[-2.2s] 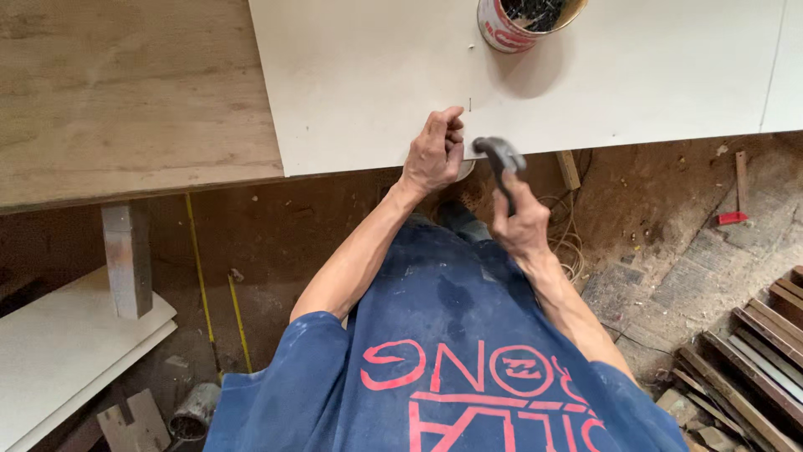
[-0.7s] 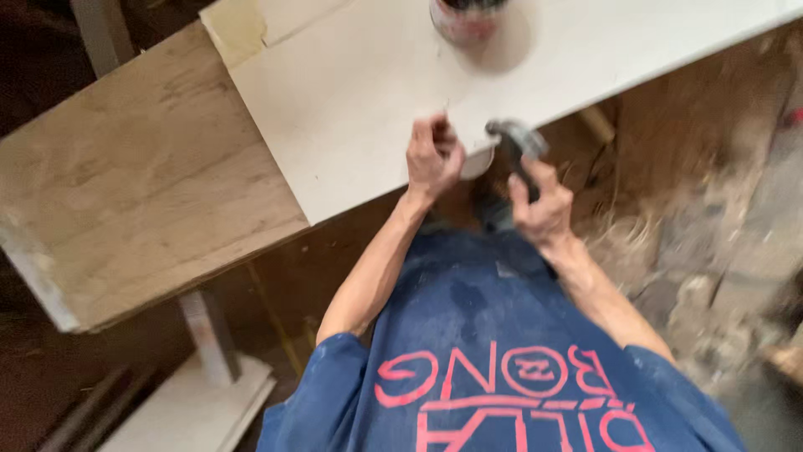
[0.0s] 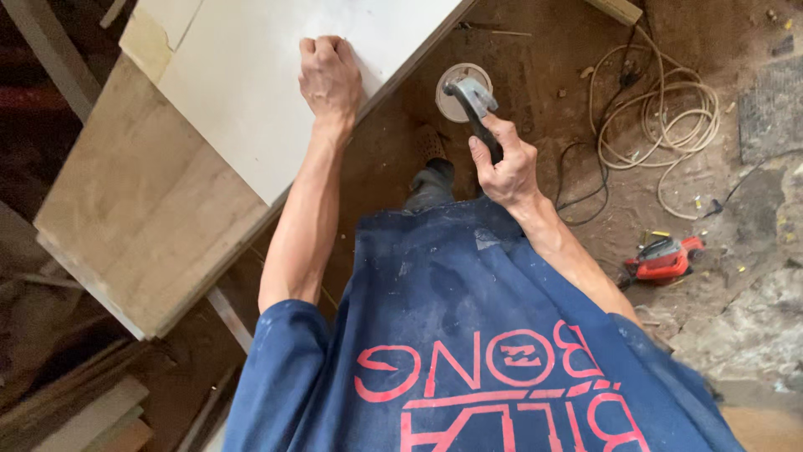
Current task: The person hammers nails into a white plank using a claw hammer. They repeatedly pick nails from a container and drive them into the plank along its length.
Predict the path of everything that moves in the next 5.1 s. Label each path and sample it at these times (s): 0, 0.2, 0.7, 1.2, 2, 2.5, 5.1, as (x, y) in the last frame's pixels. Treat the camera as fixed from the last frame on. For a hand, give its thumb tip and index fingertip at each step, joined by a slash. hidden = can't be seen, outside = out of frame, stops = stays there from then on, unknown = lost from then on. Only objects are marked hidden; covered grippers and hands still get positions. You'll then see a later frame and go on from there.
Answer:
claw hammer with black handle: (484, 129) (481, 141) (447, 136) (349, 158) (301, 130) (314, 86) (278, 100)
left hand: (339, 39)/(337, 42) (330, 48)/(328, 52) (348, 157)/(341, 148) (288, 159)/(281, 154) (290, 110)/(285, 97) (243, 45)/(229, 31) (310, 90)/(302, 82)
right hand: (472, 139)/(484, 113) (471, 149)/(479, 124) (454, 141)/(456, 116) (381, 151)/(376, 127) (348, 123)/(346, 97) (361, 84)/(360, 56) outside

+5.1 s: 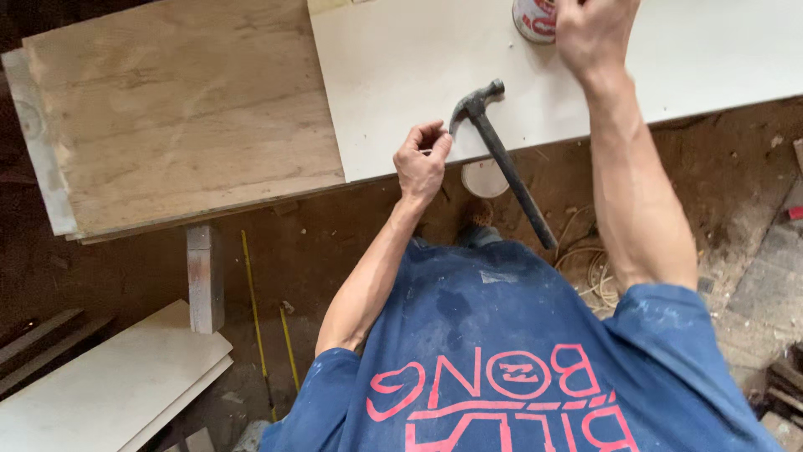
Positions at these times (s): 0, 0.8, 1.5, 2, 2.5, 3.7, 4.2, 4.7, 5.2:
claw hammer with black handle: (499, 154) (499, 154) (499, 154) (538, 176) (521, 196) (490, 177) (468, 179) (465, 181) (482, 184)
small metal nail: hidden (471, 129) (457, 129) (463, 149) (470, 164) (461, 161) hidden hidden hidden
left hand: (447, 134)/(441, 123) (471, 134)/(467, 115) (444, 133)/(450, 129) (462, 150)/(462, 146) (467, 160)/(467, 139) (451, 155)/(445, 112) (443, 151)/(443, 114) stops
right hand: outside (478, 126)/(475, 123) (503, 101)/(519, 86) (525, 188)/(535, 177) (511, 212)/(522, 190) (499, 206)/(516, 184) (490, 205)/(501, 182) (491, 202)/(499, 183) (497, 210)/(510, 195)

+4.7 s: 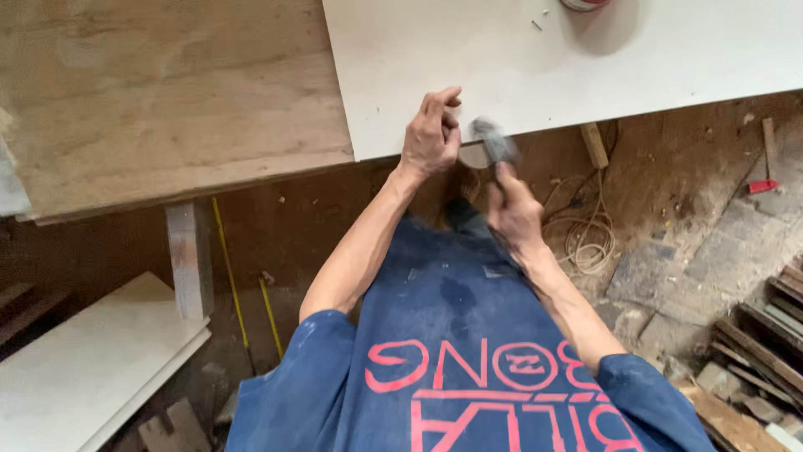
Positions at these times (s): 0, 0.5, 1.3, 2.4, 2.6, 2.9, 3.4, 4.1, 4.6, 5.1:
claw hammer with black handle: (504, 176) (517, 177) (505, 181) (579, 150) (610, 147) (631, 136) (592, 13) outside outside outside
left hand: (452, 127)/(455, 91) (450, 129)/(456, 96) (454, 125)/(459, 92) (498, 39)/(494, 41) (493, 37)/(487, 42) (488, 44)/(486, 45) (484, 63)/(484, 60) outside outside outside
right hand: (503, 185)/(514, 167) (507, 193)/(522, 179) (496, 186)/(506, 162) (536, 154)/(551, 127) (555, 151)/(569, 123) (568, 143)/(584, 113) (539, 48)/(549, 19) (604, 39)/(620, 30) outside outside

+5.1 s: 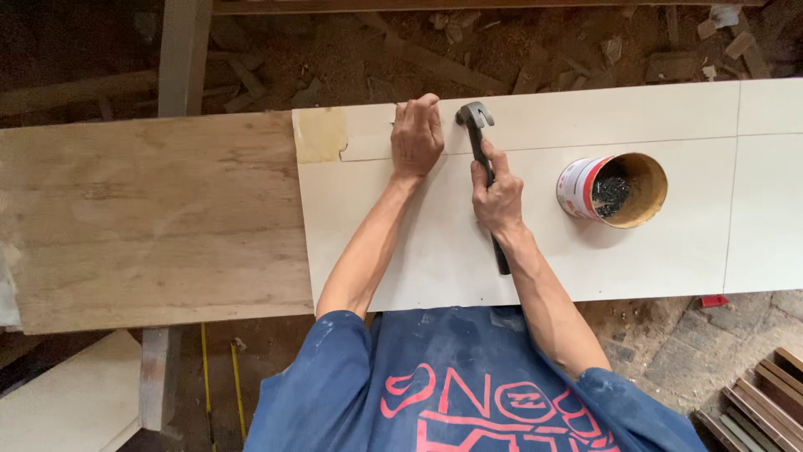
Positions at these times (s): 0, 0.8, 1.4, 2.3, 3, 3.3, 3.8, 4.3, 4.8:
claw hammer with black handle: (486, 169) (481, 163) (462, 148) (455, 139) (469, 128) (469, 131) (461, 150) (521, 228) (569, 245)
red and white can of nails: (612, 190) (612, 190) (612, 190) (612, 190) (612, 190) (612, 190) (612, 190) (612, 190) (587, 182)
left hand: (435, 106)/(434, 100) (438, 110)/(434, 90) (434, 107)/(421, 85) (411, 103)/(400, 77) (413, 103)/(410, 83) (413, 100)/(409, 82) (412, 97)/(407, 79) (446, 150)/(438, 137) (537, 197)/(538, 165)
right hand: (476, 162)/(484, 141) (471, 162)/(482, 135) (458, 150)/(467, 125) (462, 142)/(468, 117) (471, 139)/(485, 117) (469, 142)/(479, 118) (459, 151)/(463, 129) (515, 223)/(518, 216) (575, 194)/(577, 184)

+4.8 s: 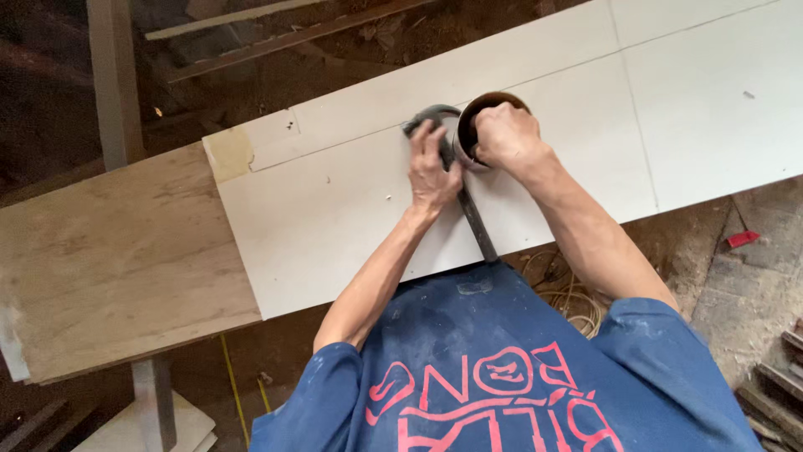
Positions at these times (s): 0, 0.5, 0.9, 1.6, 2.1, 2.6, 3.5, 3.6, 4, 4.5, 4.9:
claw hammer with black handle: (462, 191) (603, 164) (642, 167) (605, 146) (605, 146) (605, 146) (457, 121) (433, 108) (401, 83) (407, 71) (405, 69)
red and white can of nails: (489, 131) (645, 114) (651, 121) (667, 99) stops
small metal nail: hidden hidden hidden (485, 151) (475, 156) (492, 158) (389, 81) (392, 81) stops
left hand: (456, 160)/(441, 127) (584, 176)/(593, 123) (593, 184)/(594, 144) (474, 154)/(467, 143) (472, 169)/(465, 152) (488, 159)/(481, 146) (390, 83)/(386, 77) (392, 85)/(386, 75) (395, 86)/(378, 72) (395, 86)/(374, 67) (377, 82)/(363, 63)
right hand: (487, 146)/(488, 136) (624, 118)/(632, 108) (625, 121)/(628, 121) (492, 144)/(493, 146) (485, 159)/(485, 157) (497, 162)/(498, 163) (462, 140)/(473, 110) (442, 128)/(451, 99) (417, 106)/(420, 78) (424, 91)/(428, 71) (420, 100)/(422, 79)

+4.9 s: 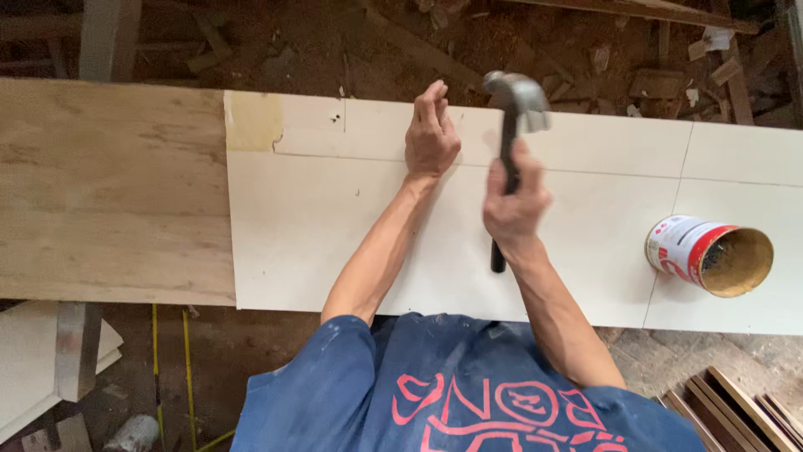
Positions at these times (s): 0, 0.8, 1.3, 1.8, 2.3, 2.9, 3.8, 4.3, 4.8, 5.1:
claw hammer with black handle: (508, 157) (512, 170) (548, 229) (557, 279) (584, 262) (605, 207) (596, 191) (644, 178) (622, 183) (620, 184)
small metal nail: (490, 212) (490, 212) (490, 212) (491, 215) (537, 143) (549, 135) stops
left hand: (442, 106)/(438, 84) (438, 109)/(440, 93) (446, 142)/(452, 122) (483, 215)/(483, 211) (529, 139)/(537, 124) (538, 136)/(542, 128) (540, 136)/(540, 109) (526, 128)/(532, 105) (523, 127)/(525, 106) (522, 127)/(525, 107)
right hand: (489, 161)/(500, 142) (496, 165)/(510, 144) (528, 212)/(545, 194) (533, 255)/(546, 238) (550, 238)/(563, 221) (560, 197)/(576, 179) (573, 181)/(585, 165) (602, 179)/(623, 162) (581, 184)/(601, 170) (584, 179)/(604, 165)

